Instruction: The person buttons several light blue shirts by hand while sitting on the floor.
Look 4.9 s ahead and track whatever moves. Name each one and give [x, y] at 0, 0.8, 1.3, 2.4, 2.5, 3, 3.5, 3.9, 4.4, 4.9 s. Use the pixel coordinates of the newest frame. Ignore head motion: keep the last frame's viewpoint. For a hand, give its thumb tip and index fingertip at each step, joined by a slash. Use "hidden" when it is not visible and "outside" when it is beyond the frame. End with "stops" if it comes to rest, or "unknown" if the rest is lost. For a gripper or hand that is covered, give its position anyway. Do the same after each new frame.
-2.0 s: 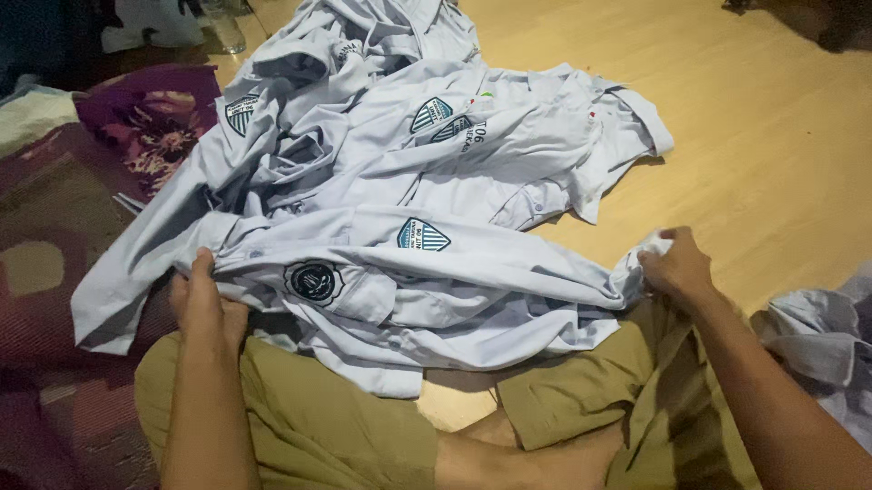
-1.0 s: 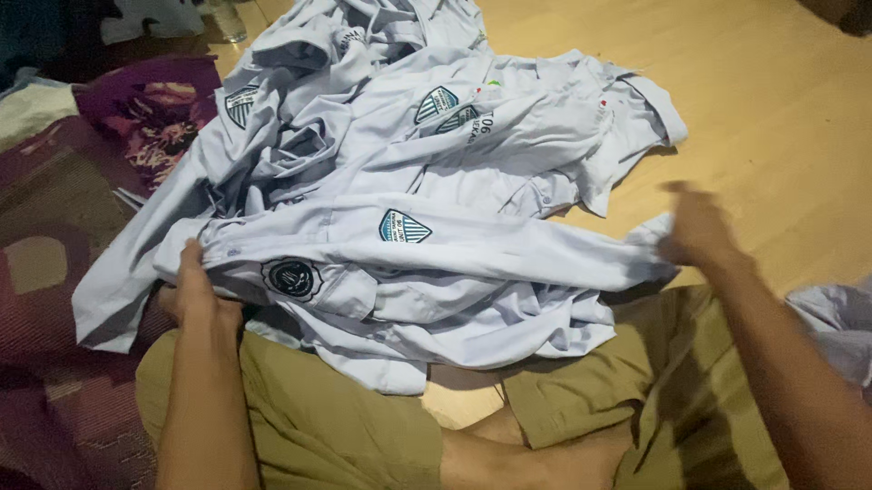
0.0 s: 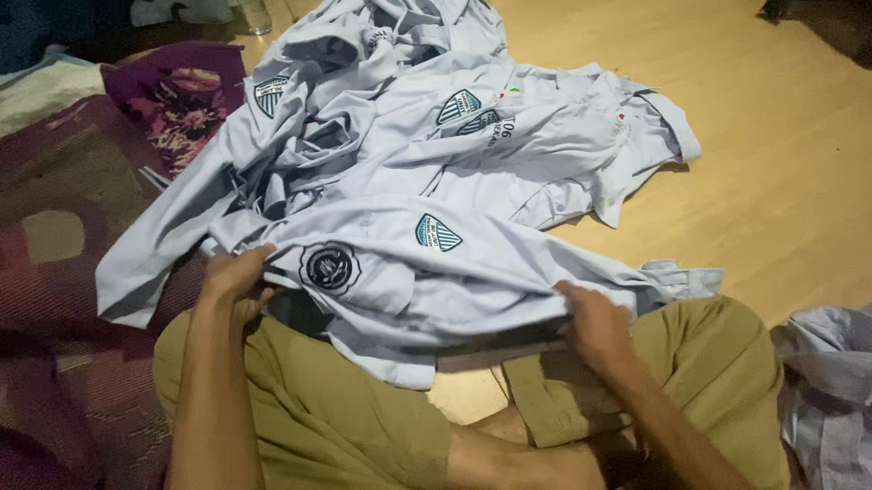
light blue shirt with round black badge: [436, 279] [441, 241] [446, 220] [450, 228] [448, 230] [445, 251] [443, 252] [445, 247] [449, 261] [452, 265]
left hand: [289, 241]/[258, 256] [295, 164]/[266, 193] [352, 212]/[340, 213] [368, 204]/[363, 209] [352, 208]/[346, 214] [338, 208]/[321, 215] [331, 214]/[305, 219] [313, 229]/[304, 222] [309, 240]/[298, 231] [287, 250]/[280, 231]
right hand: [568, 323]/[552, 287] [428, 294]/[464, 265] [399, 276]/[438, 251] [429, 256]/[422, 272] [452, 248]/[446, 267] [528, 290]/[531, 272] [484, 357]/[487, 320] [502, 302]/[482, 294] [717, 268]/[723, 260] [670, 276]/[675, 264]

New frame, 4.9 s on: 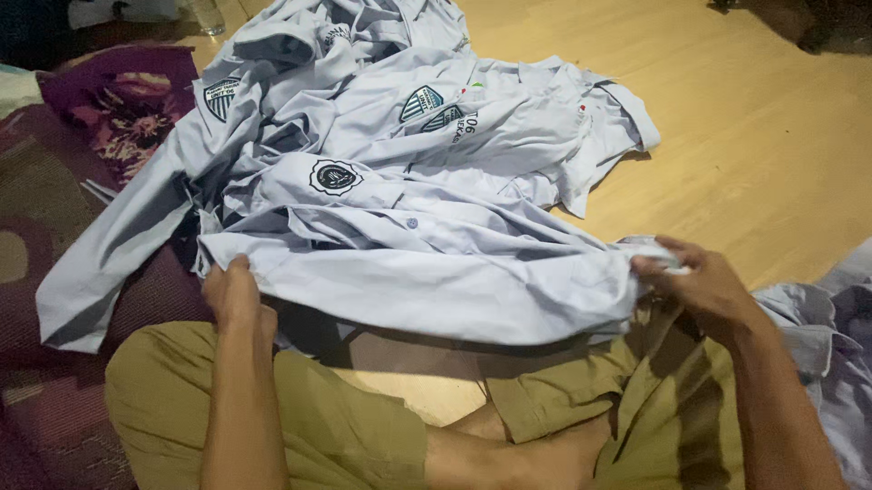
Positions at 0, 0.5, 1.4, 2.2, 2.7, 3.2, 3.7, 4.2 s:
light blue shirt with round black badge: [422, 265] [427, 284] [440, 251] [427, 257] [433, 249] [430, 273] [438, 274] [479, 222]
left hand: [250, 259]/[241, 240] [243, 261]/[244, 264] [235, 213]/[230, 218] [262, 203]/[224, 221] [322, 224]/[311, 149] [291, 227]/[287, 229] [314, 262]/[342, 214] [337, 199]/[362, 177]
right hand: [635, 265]/[639, 253] [673, 278]/[707, 270] [771, 267]/[779, 260] [615, 293]/[606, 274] [551, 293]/[561, 221] [554, 330]/[566, 283] [564, 297]/[546, 262] [640, 257]/[629, 223]

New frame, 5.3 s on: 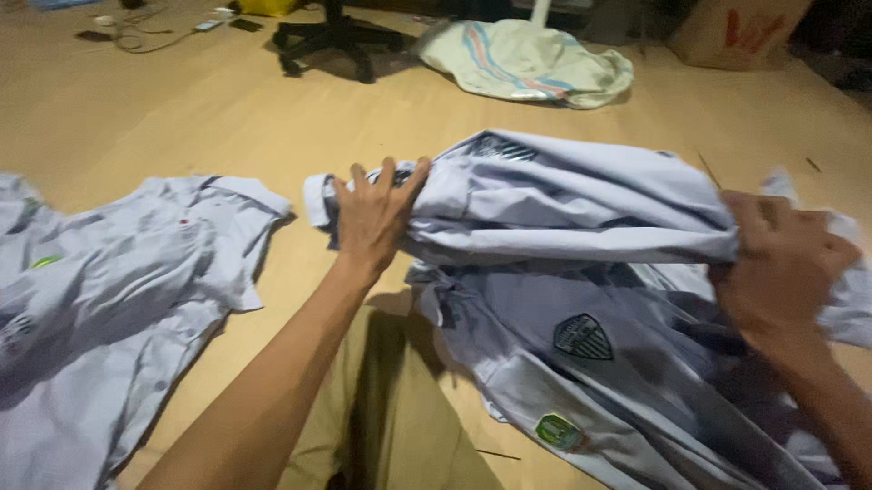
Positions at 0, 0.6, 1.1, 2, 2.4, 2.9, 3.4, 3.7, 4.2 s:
light blue shirt with round black badge: [559, 201] [673, 219] [711, 185] [690, 198] [700, 191] [673, 184] [661, 184] [625, 241] [53, 388]
left hand: [404, 189]/[420, 165] [498, 202]/[520, 173] [514, 151]/[528, 132] [584, 196]/[562, 156] [614, 199]/[579, 164] [587, 204]/[519, 172] [574, 198]/[529, 167] [501, 226]/[478, 194] [248, 323]/[227, 297]
right hand: [716, 267]/[721, 200] [738, 348]/[768, 267] [830, 363]/outside [706, 261]/[733, 232] [700, 254]/[724, 228] [697, 252]/[733, 223] [667, 255]/[705, 225] [658, 271]/[680, 242] [394, 275]/[396, 251]

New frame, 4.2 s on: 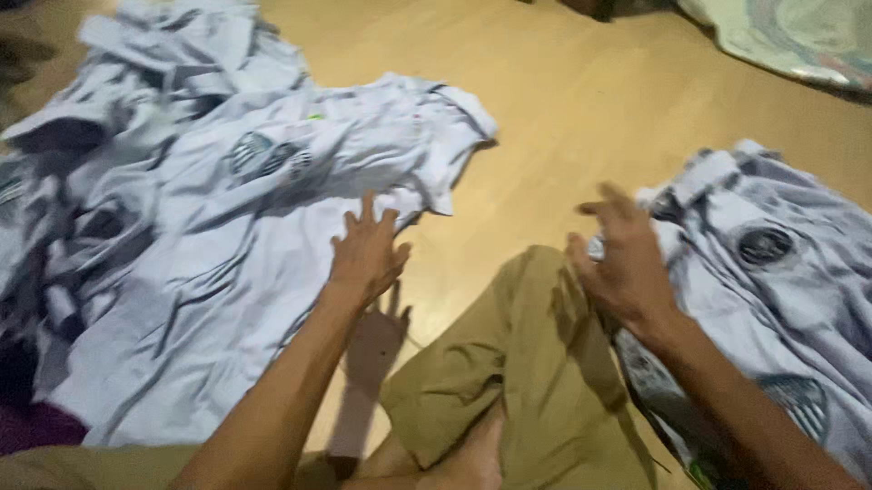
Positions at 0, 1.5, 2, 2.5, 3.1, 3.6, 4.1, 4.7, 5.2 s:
light blue shirt with black lettering: [266, 204] [266, 204] [259, 228] [259, 243] [250, 242] [255, 239] [259, 247] [290, 266] [302, 269]
left hand: [409, 245]/[393, 218] [238, 351]/[206, 308] [228, 372]/[189, 331] [222, 383]/[180, 345] [224, 387]/[185, 354] [217, 366]/[187, 341] [227, 335]/[191, 313] [239, 289]/[231, 293] [240, 304]/[231, 292]
right hand: [575, 235]/[581, 212] [391, 236]/[396, 226] [287, 206]/[278, 171] [282, 250]/[271, 217] [285, 256]/[250, 204] [289, 228]/[265, 192] [288, 234]/[274, 211] [314, 226]/[307, 183] [386, 238]/[403, 240]

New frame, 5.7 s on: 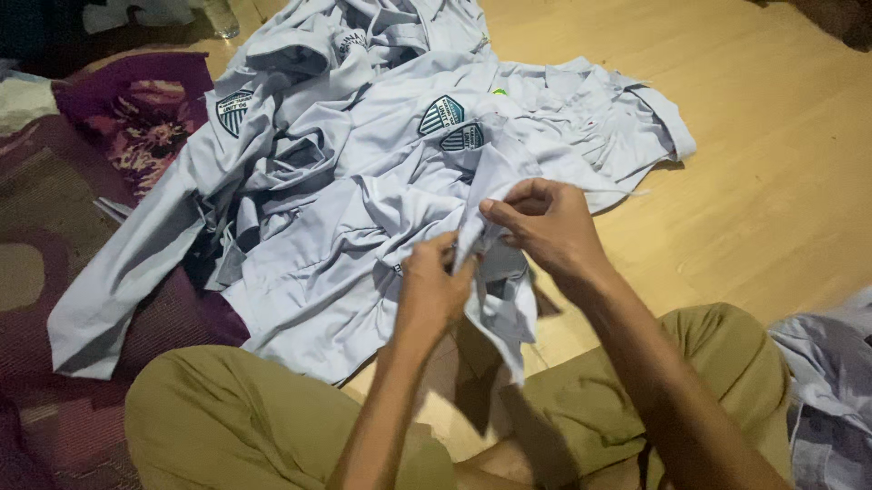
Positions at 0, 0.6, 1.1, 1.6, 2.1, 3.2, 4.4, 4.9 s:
light blue shirt with black lettering: [443, 238] [449, 243] [457, 238] [447, 251] [447, 245] [438, 251] [422, 275] [390, 272]
left hand: [477, 261]/[473, 236] [437, 294]/[454, 267] [368, 265]/[382, 252] [346, 245]/[361, 262] [387, 263]/[328, 236] [396, 270]/[385, 265] [386, 260]/[384, 271] [296, 217]/[303, 219]
right hand: [484, 210]/[504, 209] [575, 210]/[598, 155] [625, 215]/[627, 205] [642, 225]/[631, 256] [591, 247]/[612, 191] [532, 271]/[531, 273] [534, 331]/[555, 233] [451, 252]/[472, 251]

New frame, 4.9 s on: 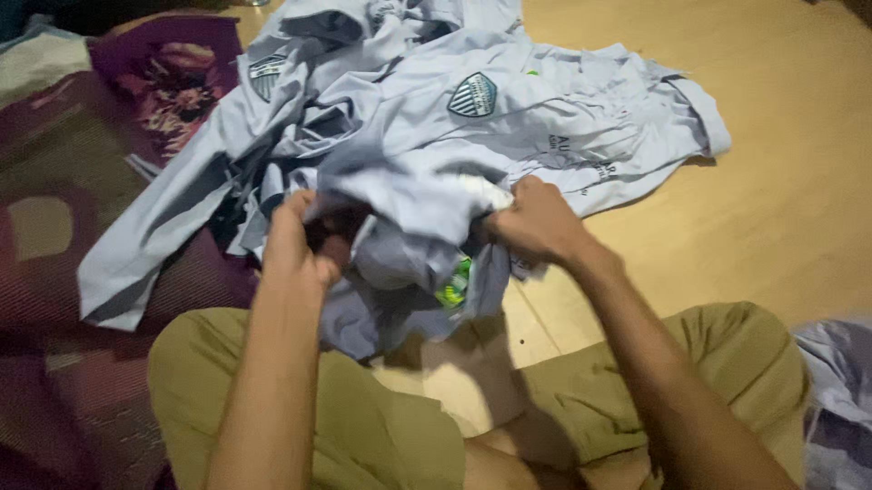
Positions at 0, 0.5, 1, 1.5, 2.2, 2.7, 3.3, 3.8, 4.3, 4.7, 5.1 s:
light blue shirt with black lettering: [416, 245] [471, 229] [465, 206] [500, 209] [515, 246] [517, 240] [517, 239] [523, 246] [516, 244] [519, 255] [510, 249]
left hand: [326, 183]/[332, 186] [360, 147]/[377, 174] [464, 274]/[439, 232] [490, 252]/[415, 204] [465, 330]/[403, 303] [456, 361]/[446, 333] [440, 315]/[433, 302] [459, 372]/[433, 320] [438, 334]/[409, 315] [460, 327]/[433, 327] [411, 308]/[399, 290]
right hand: [479, 228]/[499, 230] [524, 186]/[521, 187] [488, 255]/[514, 244] [513, 255]/[550, 244] [570, 308]/[577, 299] [520, 376]/[523, 367] [552, 321]/[555, 312] [571, 317]/[565, 298] [572, 357]/[571, 346] [510, 387]/[522, 402] [520, 365]/[527, 344]

